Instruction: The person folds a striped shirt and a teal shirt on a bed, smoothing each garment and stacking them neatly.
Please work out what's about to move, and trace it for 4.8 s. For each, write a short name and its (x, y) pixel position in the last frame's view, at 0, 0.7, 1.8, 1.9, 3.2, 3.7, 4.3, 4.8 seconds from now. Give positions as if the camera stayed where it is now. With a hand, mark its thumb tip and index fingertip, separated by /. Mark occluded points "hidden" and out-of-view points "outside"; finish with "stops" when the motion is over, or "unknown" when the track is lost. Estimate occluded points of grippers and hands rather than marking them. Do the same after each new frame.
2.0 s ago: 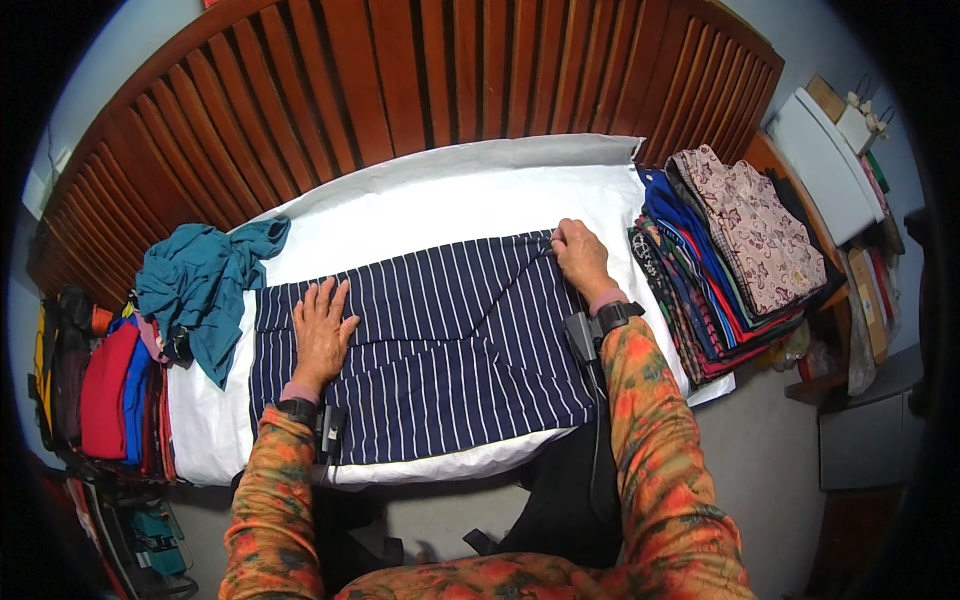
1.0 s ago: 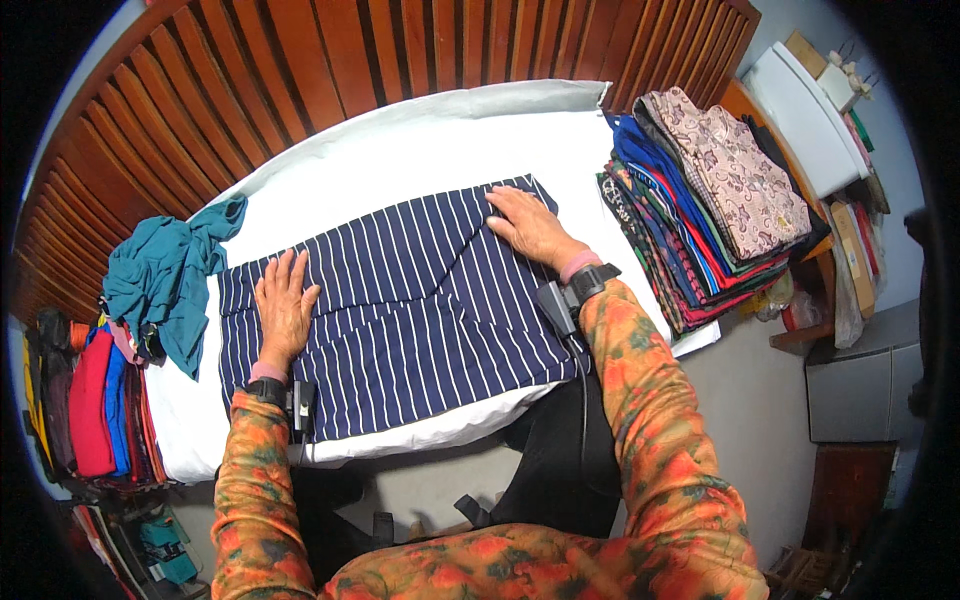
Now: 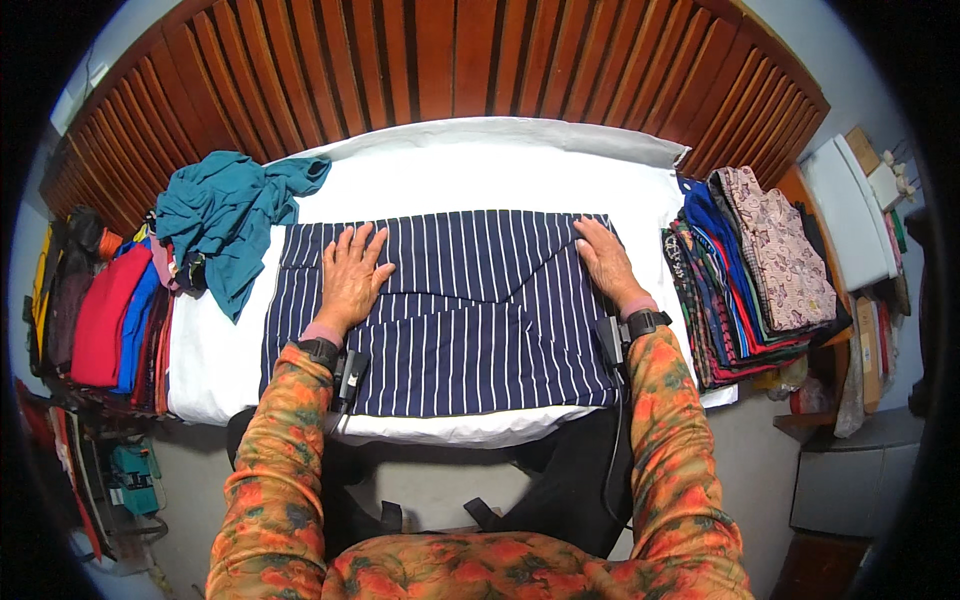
right hand: (578, 243)/(578, 221) (595, 234)/(597, 228) (597, 225)/(599, 219) (595, 225)/(598, 216) (545, 254)/(558, 221) (486, 335)/(480, 296) (449, 374)/(434, 346) (433, 410)/(419, 390)

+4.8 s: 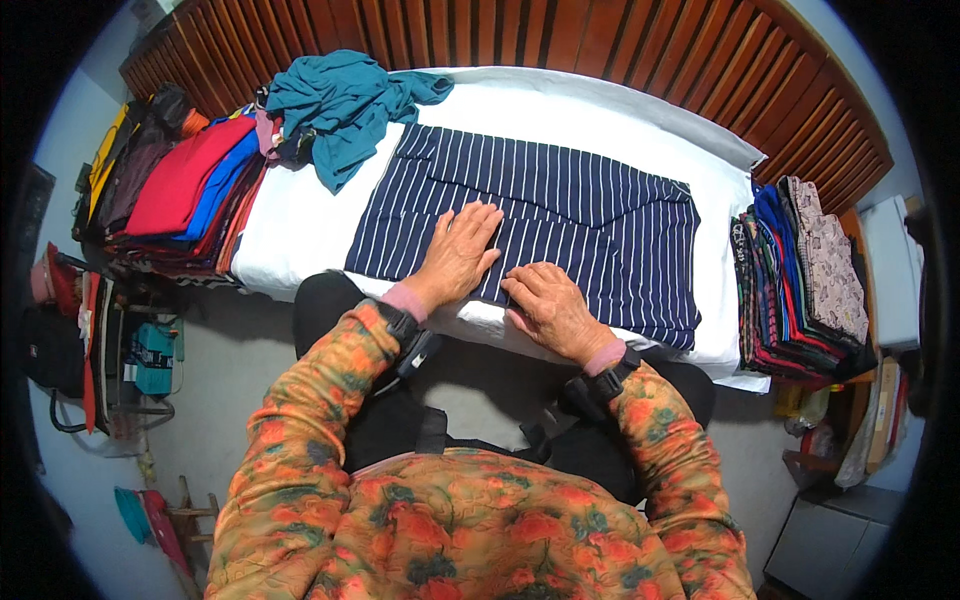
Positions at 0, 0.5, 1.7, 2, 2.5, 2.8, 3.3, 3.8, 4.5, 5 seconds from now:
left hand: (495, 252)/(501, 215) (465, 290)/(468, 275) (387, 228)/(370, 198) (386, 226)/(385, 207) (411, 215)/(403, 208) (419, 220)/(408, 215) (417, 216)/(411, 203) (501, 272)/(511, 239) (504, 268)/(510, 235) (497, 265)/(508, 234)
right hand: (513, 310)/(508, 285) (519, 295)/(520, 287) (519, 303)/(511, 290) (515, 303)/(509, 292) (514, 306)/(508, 296) (514, 306)/(510, 298) (510, 315)/(508, 301) (507, 315)/(504, 301) (504, 317)/(503, 310) (510, 315)/(511, 307)

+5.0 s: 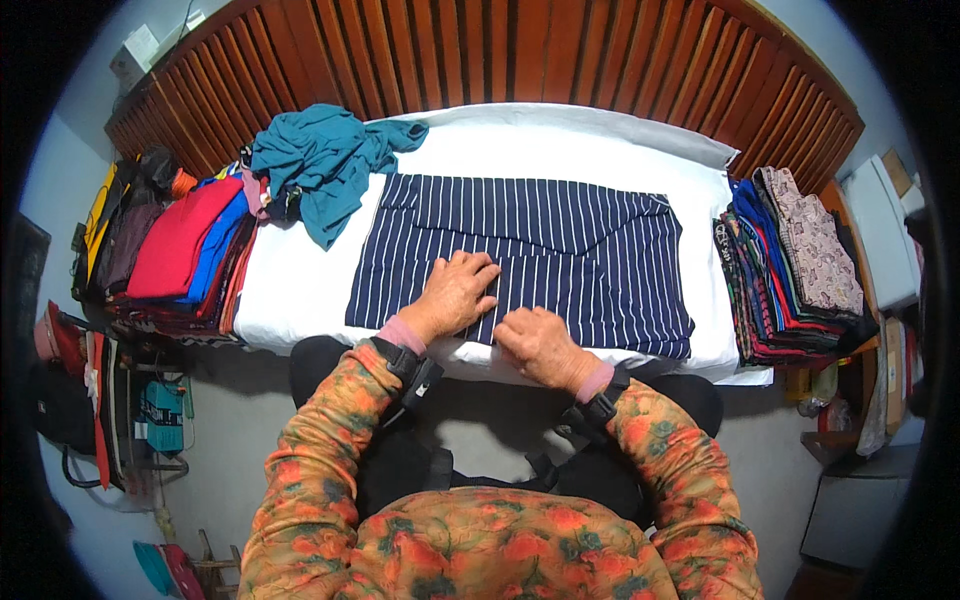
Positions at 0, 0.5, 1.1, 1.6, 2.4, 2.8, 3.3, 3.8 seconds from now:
navy shirt with white stripes: (522, 259) (522, 260) (522, 260) (524, 257) (522, 259) (533, 265) (537, 263) (542, 266)
left hand: (489, 302)/(496, 271) (493, 294)/(501, 273) (495, 287)/(497, 277) (487, 222)/(494, 215) (495, 218)/(508, 191) (491, 219)/(505, 190) (496, 206)/(501, 186) (590, 324)/(605, 289)
right hand: (507, 349)/(507, 342) (506, 347)/(499, 334) (499, 351)/(498, 345) (513, 279)/(509, 249) (497, 289)/(505, 250) (494, 290)/(502, 252) (496, 285)/(503, 246) (667, 271)/(672, 272)

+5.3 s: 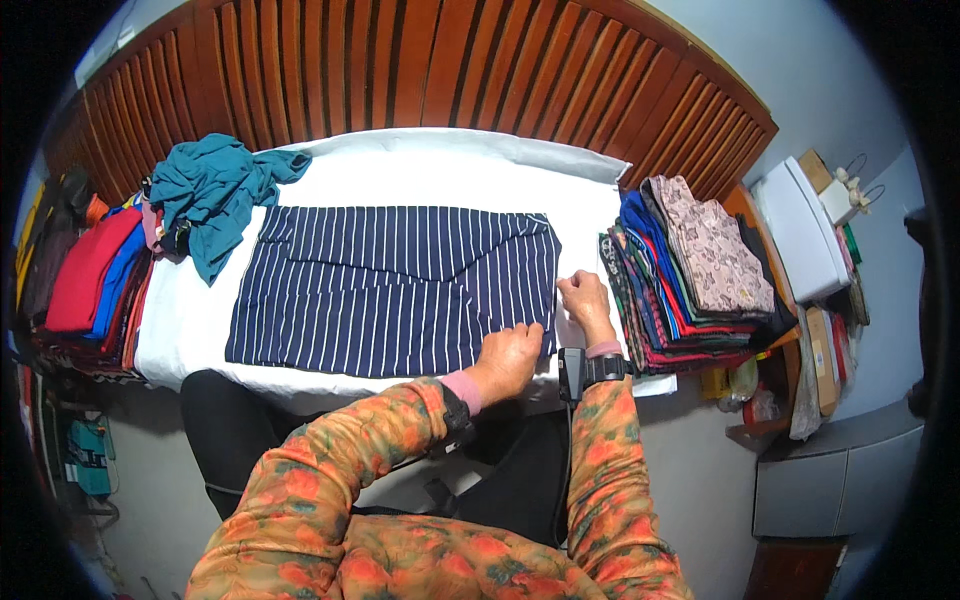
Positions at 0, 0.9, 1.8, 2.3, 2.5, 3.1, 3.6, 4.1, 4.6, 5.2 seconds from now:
navy shirt with white stripes: (402, 288) (386, 293) (318, 291) (309, 289) (314, 288) (315, 288) (315, 286) (306, 286) (326, 286) (333, 283)
left hand: (528, 353)/(529, 338) (534, 361)/(537, 330) (318, 335)/(306, 323) (278, 341)/(273, 340) (276, 347)/(271, 340) (256, 338)/(258, 348) (253, 342)/(259, 360) (255, 347)/(263, 368) (265, 348)/(246, 348) (254, 316)/(245, 312)
right hand: (558, 279)/(567, 289) (540, 223)/(549, 224) (368, 159)/(377, 164) (311, 179)/(326, 181) (309, 181)/(324, 182) (312, 190)/(329, 181) (302, 208)/(309, 200) (311, 218)/(312, 212) (409, 225)/(419, 204) (425, 229)/(435, 224)

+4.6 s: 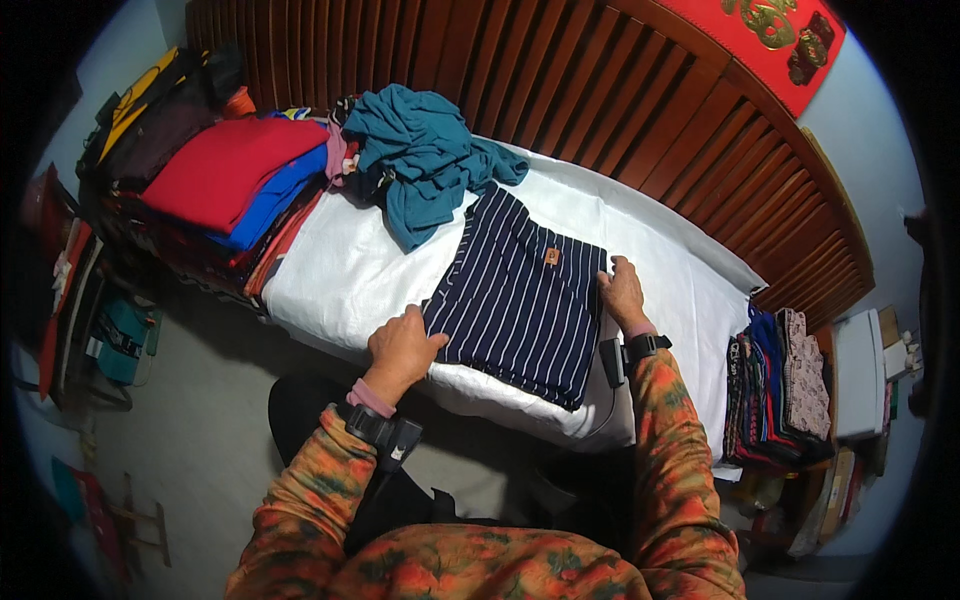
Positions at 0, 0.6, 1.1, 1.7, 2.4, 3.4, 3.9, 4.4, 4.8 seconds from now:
navy shirt with white stripes: (518, 300) (519, 298) (556, 298) (558, 297) (558, 301) (559, 302) (560, 302) (562, 299) (555, 308)
left hand: (442, 337)/(415, 328) (433, 300)/(421, 290) (505, 220)/(483, 194) (479, 314)/(465, 308) (458, 318)/(452, 329) (471, 330)/(458, 331) (476, 329)/(466, 314) (466, 319)/(455, 315) (446, 322)/(437, 319)
right hand: (600, 273)/(611, 257) (607, 280)/(615, 278) (622, 357)/(630, 367) (620, 357)/(627, 372) (623, 372)/(625, 380) (625, 366)/(621, 380) (627, 365)/(623, 378) (627, 366)/(624, 377) (624, 375)/(624, 390)

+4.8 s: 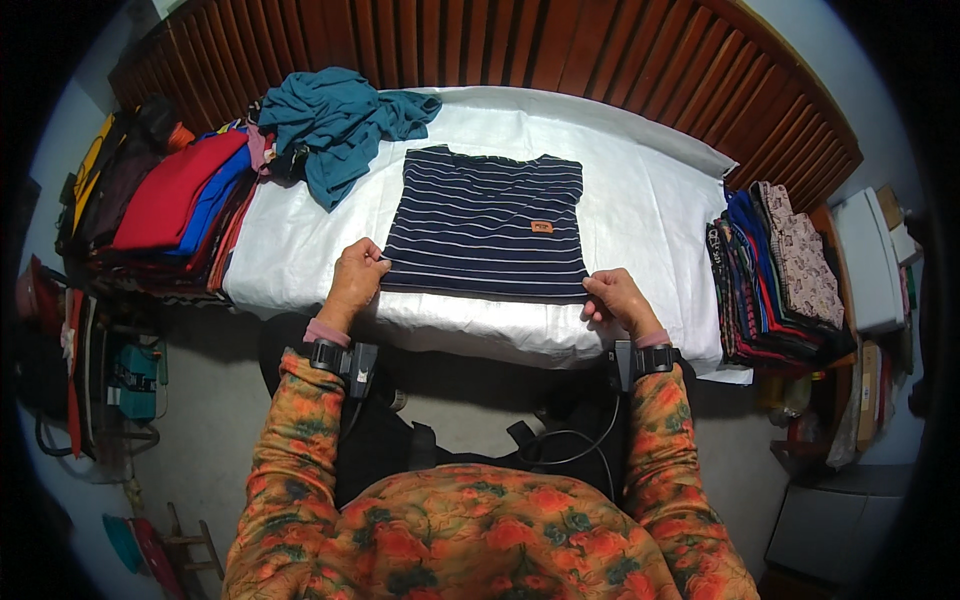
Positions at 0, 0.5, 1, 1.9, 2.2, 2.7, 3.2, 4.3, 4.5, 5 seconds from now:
left hand: (387, 266)/(377, 265) (393, 253)/(381, 263) (390, 251)/(381, 258) stops
right hand: (584, 280)/(586, 296) (582, 267)/(587, 284) (590, 263)/(596, 273) (574, 260)/(576, 271) (585, 260)/(586, 269) (587, 253)/(585, 260) (575, 254)/(576, 261) (578, 258)/(578, 268) (587, 256)/(589, 265) (589, 258)/(592, 266)

